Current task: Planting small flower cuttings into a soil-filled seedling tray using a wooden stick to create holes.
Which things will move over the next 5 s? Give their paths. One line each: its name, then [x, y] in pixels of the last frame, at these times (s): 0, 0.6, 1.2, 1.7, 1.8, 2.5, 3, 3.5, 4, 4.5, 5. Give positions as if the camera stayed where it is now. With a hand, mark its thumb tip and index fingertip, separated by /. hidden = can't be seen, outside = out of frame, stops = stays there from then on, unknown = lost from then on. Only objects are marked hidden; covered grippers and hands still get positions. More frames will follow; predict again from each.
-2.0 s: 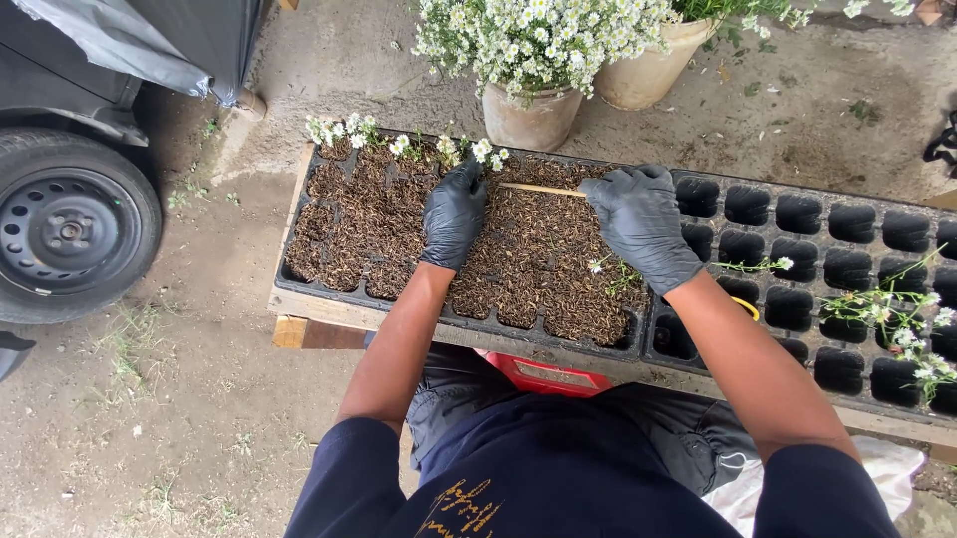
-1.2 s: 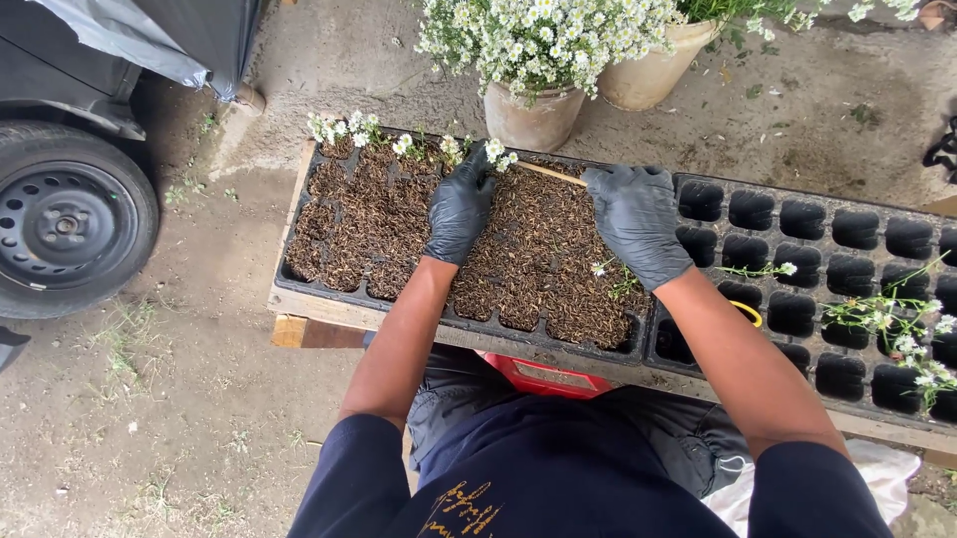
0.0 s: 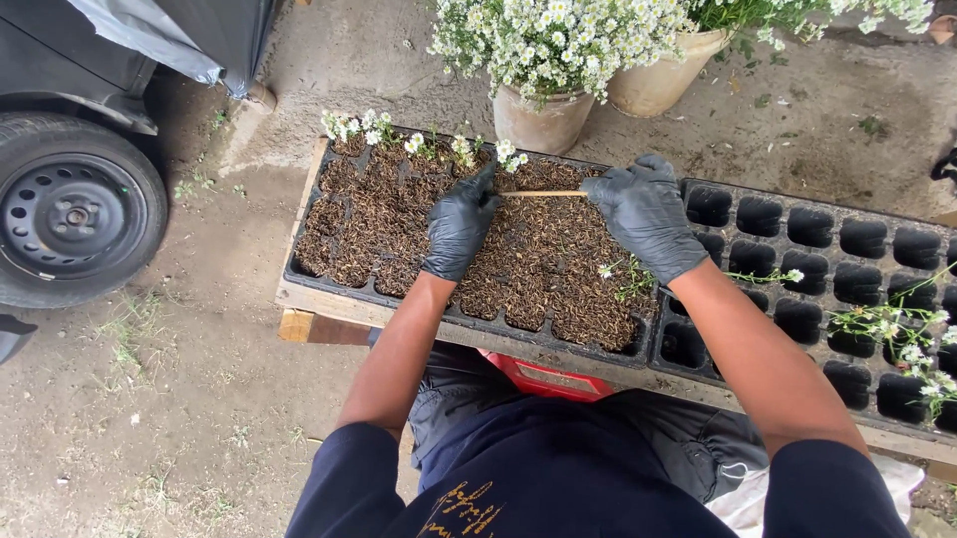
wooden stick: [550, 194] [559, 187] [569, 191] [588, 174] [577, 181] [570, 177] [567, 176] [563, 188] [567, 182] [566, 175] [584, 169]
left hand: [499, 202]/[498, 168] [487, 202]/[485, 173] [499, 188]/[497, 158] [499, 191]/[497, 167] [498, 191]/[496, 165] [497, 186]/[496, 163] [498, 187]/[495, 165] [495, 188]/[494, 173] [500, 183]/[494, 157] [502, 185]/[497, 163] [503, 191]/[498, 156]
right hand: [602, 199]/[595, 195] [616, 189]/[600, 186] [624, 201]/[608, 193] [632, 200]/[618, 186] [624, 206]/[611, 194] [609, 194]/[595, 188] [594, 183]/[591, 176] [608, 193]/[598, 194] [607, 192]/[600, 190] [596, 185]/[587, 180] [619, 184]/[609, 176]

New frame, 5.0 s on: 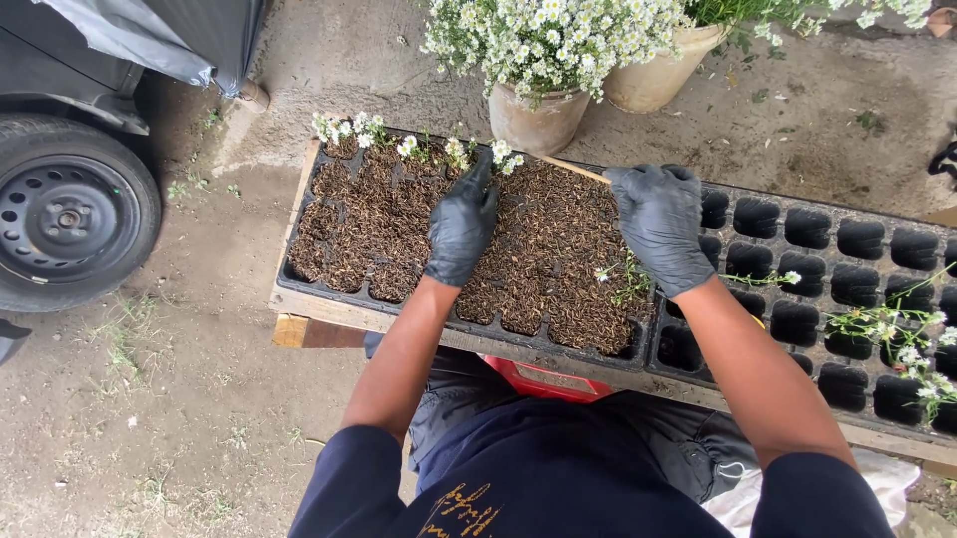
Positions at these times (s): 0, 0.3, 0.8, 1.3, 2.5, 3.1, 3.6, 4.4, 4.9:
wooden stick: [580, 170] [627, 179] [580, 339] [584, 360] [801, 322] [792, 325] [795, 341] stops
left hand: [498, 193]/[493, 158] [497, 264]/[494, 241] [582, 382]/[587, 358] [608, 389]/[603, 374] [618, 397]/[623, 383] [623, 399]/[630, 386] [608, 397]/[615, 383] [610, 398]/[619, 382] [642, 380]/[656, 361]
right hand: [615, 186]/[605, 178] [668, 197]/[669, 192] [624, 383]/[623, 363] [599, 409]/[609, 388] [791, 370]/[814, 361] [787, 380]/[805, 372] outside outside outside

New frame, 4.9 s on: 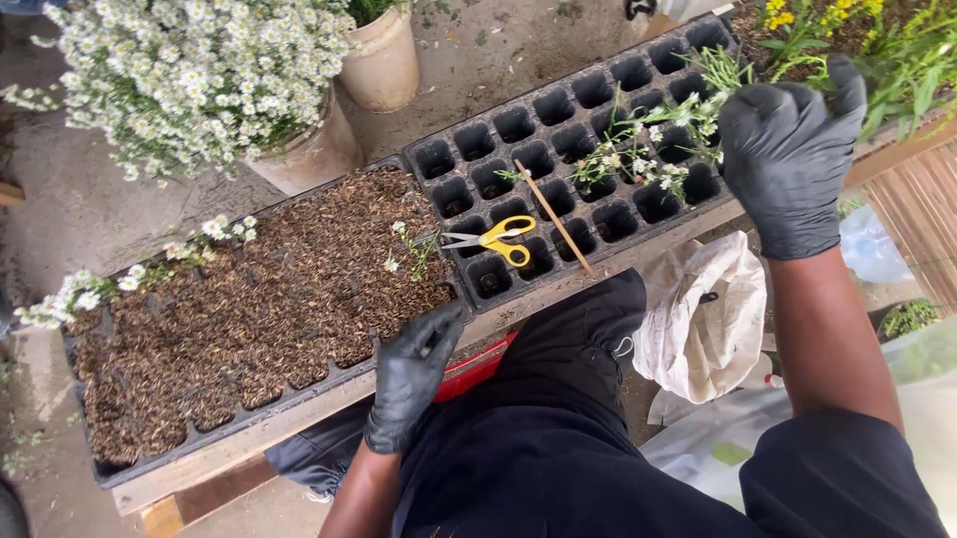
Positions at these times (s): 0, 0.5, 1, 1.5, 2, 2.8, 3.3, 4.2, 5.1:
wooden stick: [553, 217] [553, 217] [553, 217] [553, 217] [553, 217] [554, 196] [506, 159] [318, 188] [286, 197]
cutting with a dense cluster of white flowers: [697, 114] [515, 203] [453, 187] [459, 235] [415, 248] [251, 258] [231, 276] [189, 281] [201, 291]
left hand: [460, 329]/[458, 307] [484, 243]/[480, 220] [458, 240]/[457, 234] [465, 272]/[465, 265] [429, 282]/[418, 271] [292, 296]/[274, 294] [265, 299]/[246, 296] [244, 302]/[223, 301] [243, 311]/[227, 306]
right hand: [752, 96]/[740, 104] [557, 185]/[543, 188] [509, 204]/[503, 193] [452, 267]/[457, 252] [438, 273]/[434, 251] [574, 224]/[585, 222] [547, 212]/[543, 192] [340, 205]/[327, 187] [289, 191]/[278, 188]

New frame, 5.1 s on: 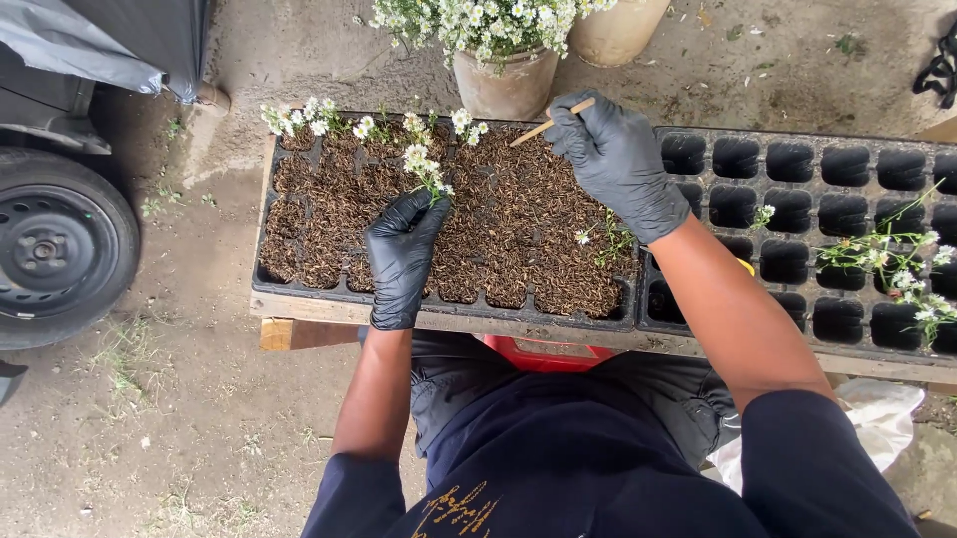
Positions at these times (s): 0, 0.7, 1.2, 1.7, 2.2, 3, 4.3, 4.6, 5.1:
wooden stick: [552, 123] [564, 134] [576, 138] [590, 134] [578, 134] [577, 144] [598, 176] [590, 181] [575, 179]
cutting with a dense cluster of white flowers: [425, 169] [483, 140] [521, 123] [519, 126] [515, 122] [526, 127] [542, 117] [547, 114] [523, 125]
left hand: [448, 206]/[437, 194] [504, 158]/[489, 152] [525, 154]/[515, 144] [521, 149]/[513, 143] [522, 151]/[513, 143] [521, 151]/[514, 143] [538, 150]/[526, 135] [539, 144]/[530, 132] [527, 149]/[518, 141]
right hand: [562, 120]/[554, 111] [574, 122]/[568, 127] [579, 128]/[576, 128] [595, 131]/[594, 126] [578, 122]/[574, 121] [579, 141]/[576, 139] [645, 183]/[637, 172] [633, 186]/[624, 178] [624, 179]/[617, 174]

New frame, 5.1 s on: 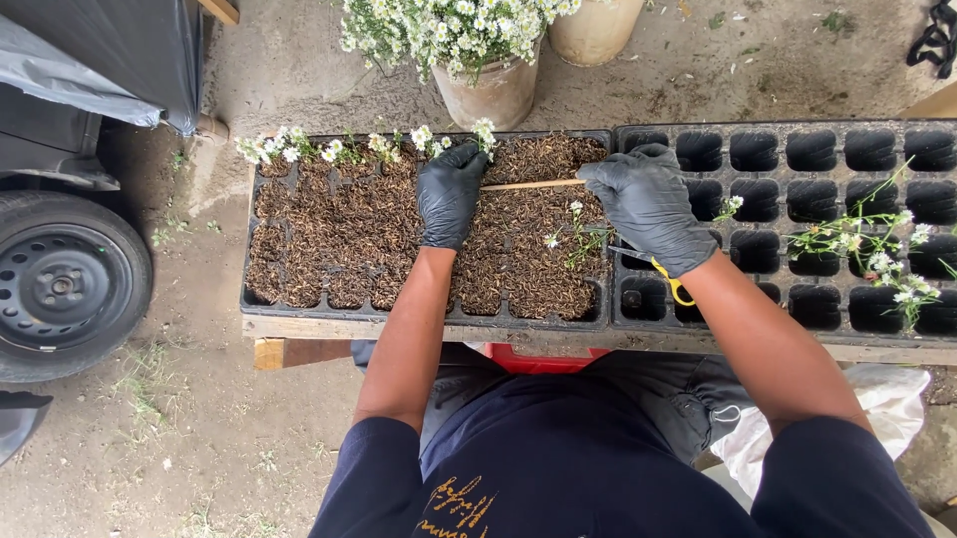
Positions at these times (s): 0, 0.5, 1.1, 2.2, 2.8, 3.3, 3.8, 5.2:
wooden stick: [538, 184] [560, 158] [543, 169] [731, 182] [725, 225] stops
small single-bloom white cutting: [576, 215] [576, 215] [576, 215] [576, 215] [576, 215] [572, 210] [562, 195] [493, 146]
left hand: [491, 158]/[483, 150] [486, 169]/[477, 156] [483, 178]/[477, 145] [546, 214]/[546, 194] [533, 211]/[536, 192] [517, 209]/[518, 192] [566, 227]/[558, 208] [482, 183]/[481, 172]
right hand: [587, 181]/[581, 176] [613, 179]/[601, 173] [585, 181]/[572, 171] [791, 212]/[777, 203] [636, 232]/[627, 226] [575, 217]/[583, 213] [563, 192]/[565, 184] [498, 159]/[509, 160]

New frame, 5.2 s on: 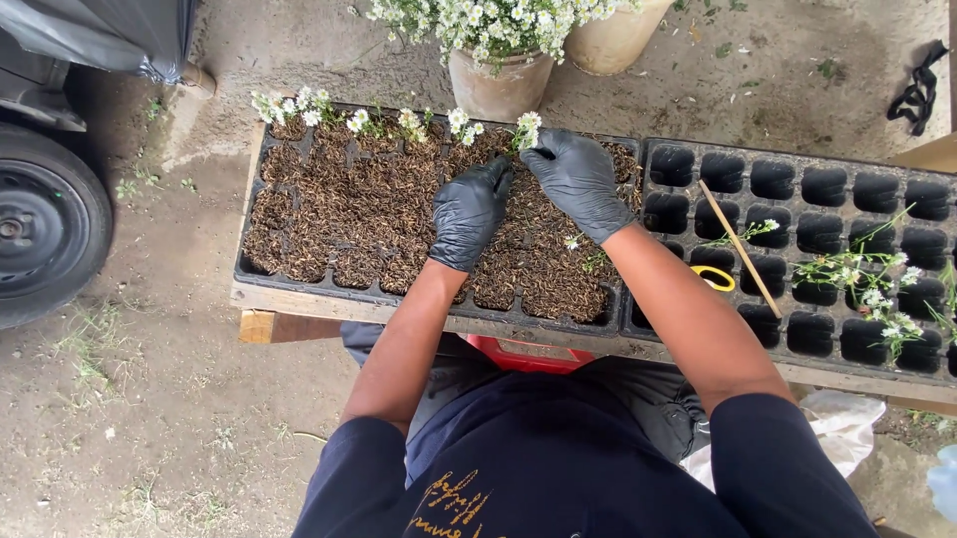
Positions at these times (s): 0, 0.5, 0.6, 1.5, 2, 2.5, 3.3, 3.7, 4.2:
wooden stick: [740, 248] [740, 248] [740, 248] [721, 222] [725, 233] [607, 202] [564, 187] [578, 171] [567, 173]
right hand: [529, 154]/[541, 157] [521, 155]/[532, 157] [522, 156]/[531, 158] [688, 217]/[722, 232] [735, 253]/[767, 278] [644, 212]/[635, 205] [600, 207]/[592, 199] [604, 197]/[600, 191] [599, 207]/[591, 189]

